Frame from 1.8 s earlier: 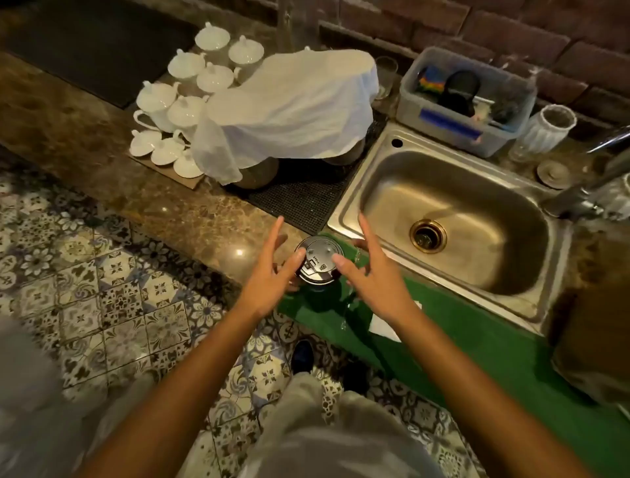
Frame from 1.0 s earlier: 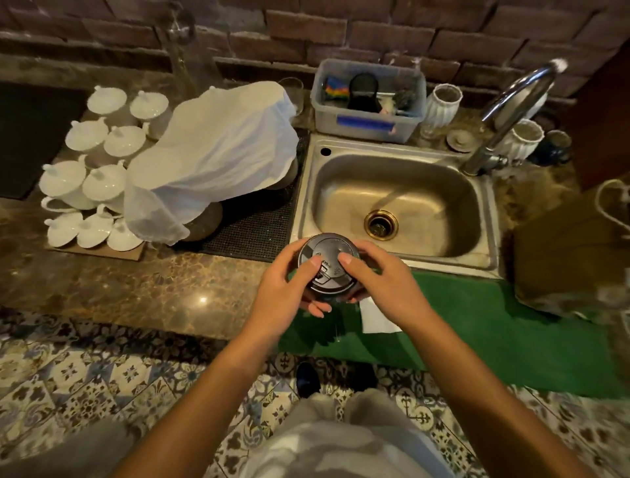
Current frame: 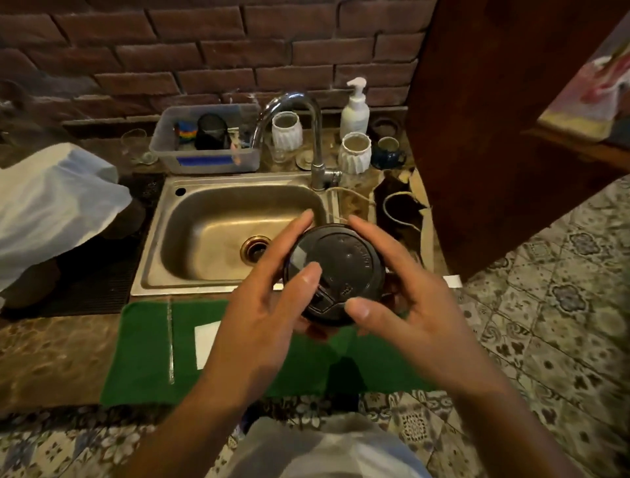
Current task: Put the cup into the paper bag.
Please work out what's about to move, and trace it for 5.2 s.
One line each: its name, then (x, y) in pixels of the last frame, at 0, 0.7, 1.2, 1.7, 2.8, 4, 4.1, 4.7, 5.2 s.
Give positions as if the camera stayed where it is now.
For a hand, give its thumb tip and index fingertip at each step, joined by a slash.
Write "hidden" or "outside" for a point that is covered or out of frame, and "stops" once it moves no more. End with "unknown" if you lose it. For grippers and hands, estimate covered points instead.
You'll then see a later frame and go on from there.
blue cup with black lid: (334, 275) (510, 184) (519, 127) (450, 162) (396, 221) (378, 234) stops
brown paper bag: (402, 217) (402, 217) (405, 248) (397, 256) (395, 258) (391, 260) (390, 261) (390, 251) (390, 251)
left hand: (313, 272)/(313, 211) (390, 229)/(371, 178) (385, 225)/(358, 185) (380, 240)/(356, 192) (355, 239)/(363, 189) (351, 233)/(352, 186) (353, 231)/(351, 184) (351, 220)/(332, 183) (237, 247)/(231, 228)
right hand: (349, 305)/(353, 219) (536, 186)/(564, 130) (562, 126)/(582, 101) (462, 157)/(484, 124) (396, 245)/(393, 186) (382, 253)/(387, 215) (382, 252)/(386, 214) (382, 210)/(385, 177) (280, 230)/(281, 205)

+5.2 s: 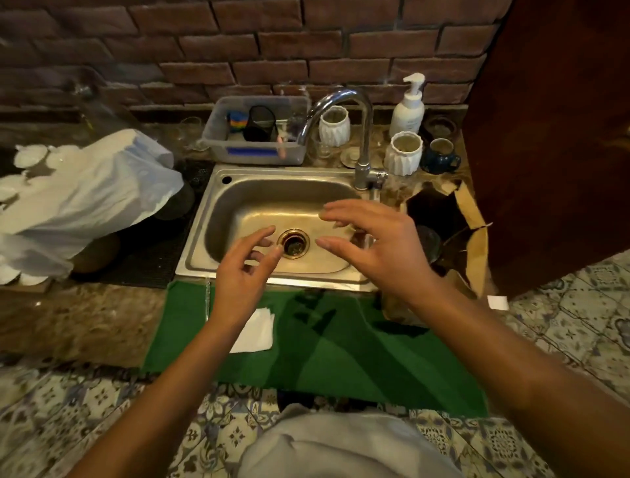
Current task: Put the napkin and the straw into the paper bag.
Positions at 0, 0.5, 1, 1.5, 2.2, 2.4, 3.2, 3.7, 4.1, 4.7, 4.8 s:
brown paper bag: (443, 254) (443, 254) (443, 254) (443, 254) (443, 254) (443, 254) (443, 254) (424, 273) stops
white napkin: (254, 331) (254, 331) (240, 328) (249, 337) (249, 318) (258, 306) (475, 204) (442, 234) (430, 239) (418, 233) (420, 235)
wrapped straw: (208, 300) (208, 300) (208, 300) (201, 312) (206, 292) (226, 276) (388, 199) (375, 203) (362, 193) (369, 200) (371, 190)
left hand: (276, 246)/(272, 226) (209, 309)/(191, 280) (205, 327)/(189, 314) (204, 337)/(194, 302) (209, 307)/(206, 277) (222, 288)/(226, 262) (428, 224)/(413, 186) (415, 245)/(391, 204) (395, 248)/(379, 208) (394, 244)/(383, 202) (395, 243)/(387, 201)
right hand: (321, 237)/(324, 210) (230, 316)/(257, 259) (233, 329)/(257, 294) (249, 329)/(264, 324) (260, 308)/(257, 290) (273, 295)/(275, 275) (497, 193)/(495, 172) (455, 223)/(441, 207) (458, 234)/(443, 212) (422, 227)/(429, 199) (425, 225)/(433, 197)

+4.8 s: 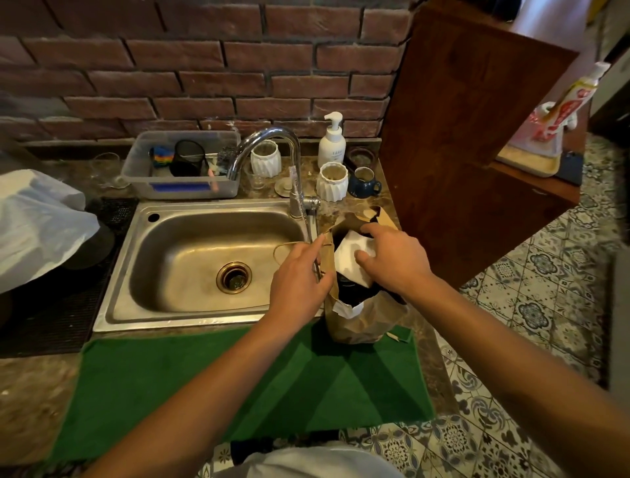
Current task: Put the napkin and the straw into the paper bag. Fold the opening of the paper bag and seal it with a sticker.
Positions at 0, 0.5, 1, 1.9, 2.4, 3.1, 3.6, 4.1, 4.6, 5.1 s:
brown paper bag: (362, 294) (362, 298) (363, 289) (366, 286) (373, 287) (359, 295) (354, 305) (358, 317) (345, 329) (335, 314)
white napkin: (352, 258) (366, 264) (366, 264) (366, 264) (366, 264) (366, 264) (366, 264) hidden hidden hidden
wrapped straw: (305, 219) (333, 215) (404, 209) hidden hidden hidden hidden hidden hidden hidden
left hand: (332, 267)/(321, 228) (336, 269)/(336, 243) (338, 271)/(324, 221) (332, 270)/(315, 226) (377, 310)/(343, 244) (337, 287)/(332, 242) (345, 318)/(322, 260) (335, 322)/(326, 264) (310, 300)/(317, 264) (357, 366)/(321, 293)
right hand: (357, 247)/(361, 221) (320, 201)/(328, 216) (406, 192)/(401, 182) (410, 244)/(415, 243) (384, 271)/(404, 227) (382, 264)/(385, 234) (366, 276)/(357, 249) (380, 282)/(385, 228) (375, 317)/(368, 294) (345, 318)/(348, 318)

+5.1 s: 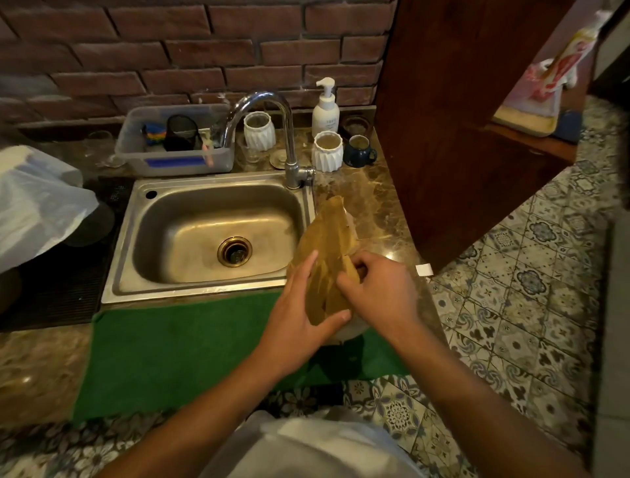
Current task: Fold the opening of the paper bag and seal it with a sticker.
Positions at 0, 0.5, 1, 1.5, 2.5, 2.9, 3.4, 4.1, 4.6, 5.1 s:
brown paper bag: (330, 266) (293, 288) (311, 284) (315, 288) (303, 307) (302, 306) (306, 311) stops
left hand: (352, 313)/(316, 248) (270, 311)/(268, 264) (260, 270)/(267, 242) (290, 292)/(263, 235) (255, 271)/(266, 272) (275, 229)/(279, 239) (309, 269)/(302, 270) (272, 282)/(275, 279) (271, 274)/(274, 277) (262, 275)/(263, 274)
right hand: (340, 272)/(344, 272) (283, 289)/(291, 283) (363, 259)/(377, 232) (340, 256)/(342, 243) (353, 268)/(330, 254) (348, 267)/(325, 253) (329, 279)/(319, 241) (312, 264)/(305, 261) (302, 272)/(302, 271) (308, 265)/(308, 266)

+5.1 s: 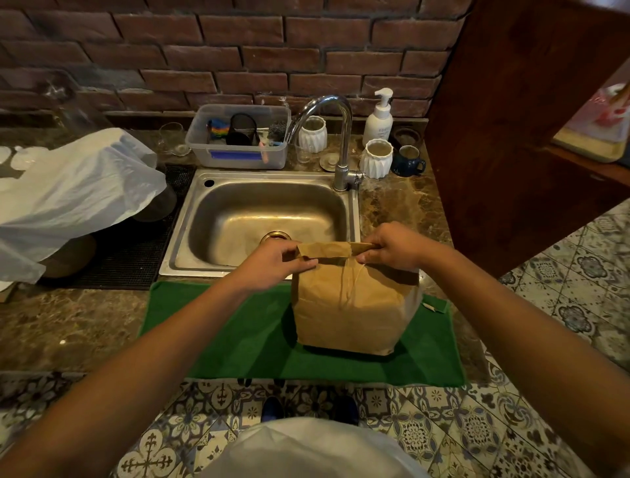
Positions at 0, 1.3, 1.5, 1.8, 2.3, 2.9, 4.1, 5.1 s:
brown paper bag: (354, 300) (353, 310) (352, 316) (358, 317) (346, 307) (347, 314) (349, 296) (347, 294)
left hand: (316, 262)/(315, 262) (305, 251)/(321, 237) (307, 260)/(325, 251) (311, 260)/(321, 239) (306, 260)/(315, 257) (341, 269)/(334, 275) (322, 255)/(307, 270) (326, 252)/(324, 260)
right hand: (358, 259)/(357, 261) (363, 265)/(351, 259) (336, 250)/(333, 258) (329, 260)/(333, 265) (366, 276)/(369, 273) (358, 276)/(359, 271) (400, 243)/(391, 238) (384, 253)/(380, 254)

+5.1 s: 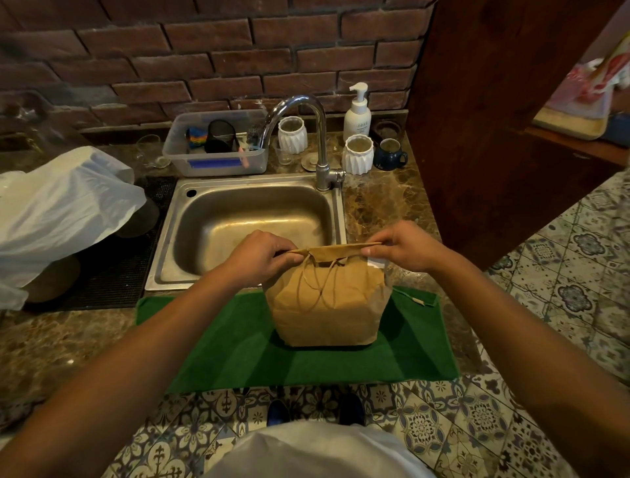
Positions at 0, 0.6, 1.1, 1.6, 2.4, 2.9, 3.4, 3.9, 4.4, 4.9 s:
brown paper bag: (328, 298) (326, 289) (339, 285) (340, 285) (339, 297) (331, 299) (330, 303) (329, 304) (326, 301) (328, 312)
small white sticker: (453, 275) (453, 275) (453, 275) (455, 267) (334, 256) (327, 257) (323, 258) (314, 244) (321, 255) (314, 260)
left hand: (304, 257)/(301, 265) (296, 252)/(297, 253) (307, 251)/(309, 254) (311, 250)/(311, 254) (310, 253)/(304, 264) (304, 252)/(303, 258) (300, 253)/(299, 263) (300, 255)/(298, 265) (294, 249)/(295, 256) (298, 252)/(301, 258)
right hand: (362, 252)/(360, 254) (439, 237)/(436, 235) (453, 275)/(461, 287) (458, 264)/(457, 272) (330, 246)/(326, 244) (327, 249)/(323, 245) (325, 253)/(323, 246) (322, 255)/(312, 233) (323, 247)/(320, 243) (317, 253)/(315, 247)

